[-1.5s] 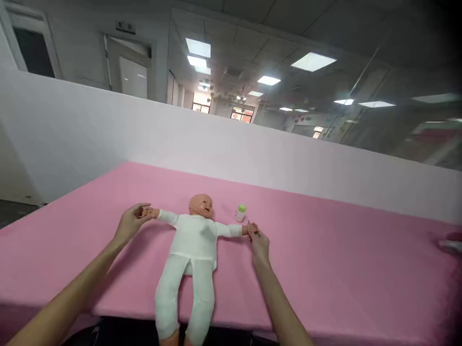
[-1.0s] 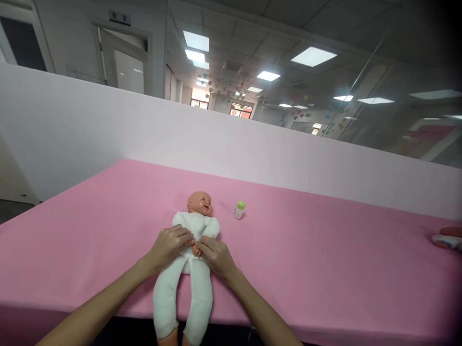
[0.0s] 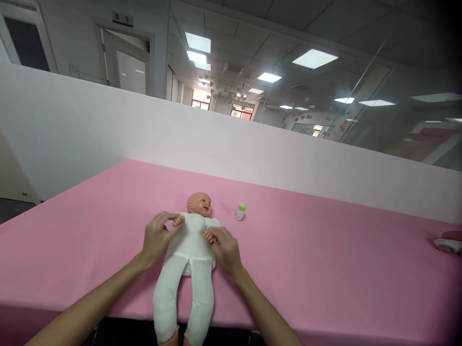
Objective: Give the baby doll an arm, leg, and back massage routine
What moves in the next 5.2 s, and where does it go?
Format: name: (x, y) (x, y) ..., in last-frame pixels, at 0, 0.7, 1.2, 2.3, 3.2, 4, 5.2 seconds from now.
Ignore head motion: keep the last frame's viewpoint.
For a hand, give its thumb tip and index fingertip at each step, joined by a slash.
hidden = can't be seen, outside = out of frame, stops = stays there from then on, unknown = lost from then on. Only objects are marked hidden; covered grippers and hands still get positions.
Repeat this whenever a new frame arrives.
left hand: (181, 221)/(179, 218) (145, 212)/(140, 214) (168, 212)/(163, 210) (185, 191)/(184, 195) (159, 258)/(164, 254) (184, 202)/(179, 207) (184, 193)/(181, 199)
right hand: (209, 235)/(206, 235) (247, 223)/(250, 230) (230, 221)/(234, 221) (220, 199)/(217, 204) (223, 259)/(221, 256) (214, 204)/(215, 213) (218, 200)/(216, 206)

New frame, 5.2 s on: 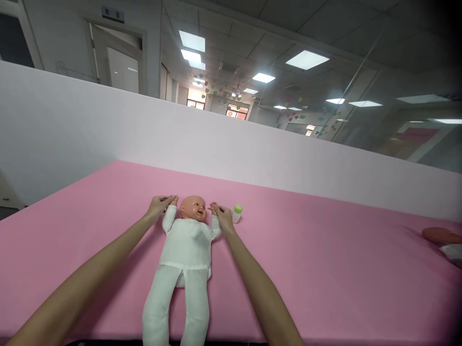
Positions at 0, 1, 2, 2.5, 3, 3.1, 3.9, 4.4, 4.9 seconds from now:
left hand: (177, 197)/(175, 202) (149, 271)/(156, 264) (161, 206)/(162, 206) (153, 255)/(158, 250) (180, 204)/(172, 211) (179, 205)/(171, 212) (150, 235)/(153, 231) (133, 222)/(128, 231) (144, 213)/(144, 206)
right hand: (213, 203)/(211, 209) (220, 270)/(216, 264) (216, 212)/(214, 211) (219, 262)/(214, 255) (210, 207)/(208, 216) (212, 207)/(210, 215) (222, 245)/(221, 236) (241, 230)/(243, 230) (242, 229)/(243, 225)

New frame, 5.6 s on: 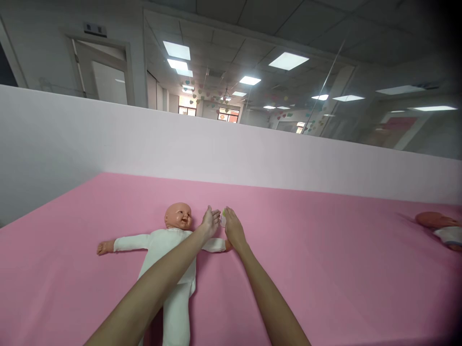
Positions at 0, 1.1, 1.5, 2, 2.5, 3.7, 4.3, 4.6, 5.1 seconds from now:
left hand: (210, 206)/(221, 209) (159, 213)/(189, 210) (169, 278)/(180, 248) (175, 246)/(173, 228) (167, 285)/(169, 251) (181, 275)/(178, 243) (166, 252)/(161, 235) (166, 280)/(168, 250) (178, 245)/(172, 228)
right hand: (228, 220)/(223, 208) (155, 233)/(169, 207) (161, 282)/(157, 255) (176, 250)/(180, 231) (176, 276)/(177, 252) (169, 270)/(168, 246) (186, 248)/(194, 233) (177, 269)/(184, 246) (176, 246)/(185, 230)

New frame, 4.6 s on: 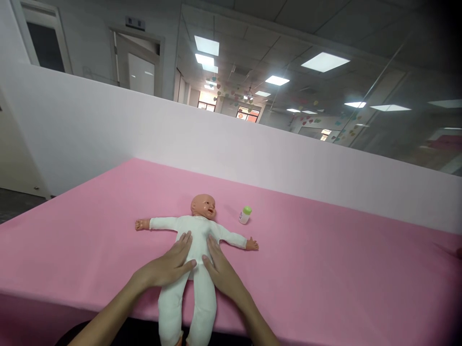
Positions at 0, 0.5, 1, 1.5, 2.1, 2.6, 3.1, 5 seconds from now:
left hand: (196, 261)/(194, 236) (203, 234)/(196, 218) (189, 258)/(190, 236) (201, 233)/(193, 218) (199, 265)/(196, 239) (199, 237)/(194, 221) (149, 229)/(144, 230) (138, 291)/(136, 281)
right hand: (203, 254)/(207, 236) (201, 235)/(207, 221) (206, 258)/(210, 238) (202, 234)/(208, 221) (201, 259)/(201, 239) (203, 236)/(205, 224) (245, 240)/(247, 239) (248, 238)/(249, 243)

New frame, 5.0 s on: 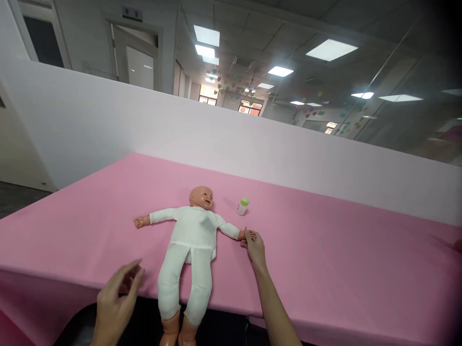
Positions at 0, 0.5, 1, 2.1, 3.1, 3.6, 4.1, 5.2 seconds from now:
right hand: (244, 227)/(246, 232) (246, 228)/(246, 237) (252, 222)/(250, 226) (246, 214)/(247, 223) (244, 218)/(247, 228) (208, 206)/(213, 216) (244, 216)/(246, 227) (243, 217)/(245, 226)

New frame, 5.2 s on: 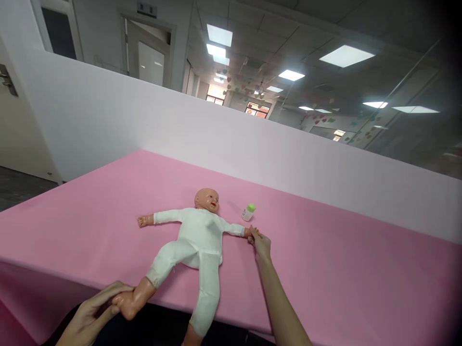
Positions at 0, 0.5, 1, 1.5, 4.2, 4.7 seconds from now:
left hand: (124, 301)/(130, 296) (182, 245)/(186, 240) (126, 302)/(135, 297) (175, 247)/(179, 243) (151, 222)/(147, 215) (153, 216)/(149, 211)
right hand: (249, 224)/(251, 233) (212, 211)/(219, 222) (249, 221)/(251, 232) (221, 209)/(225, 219) unknown

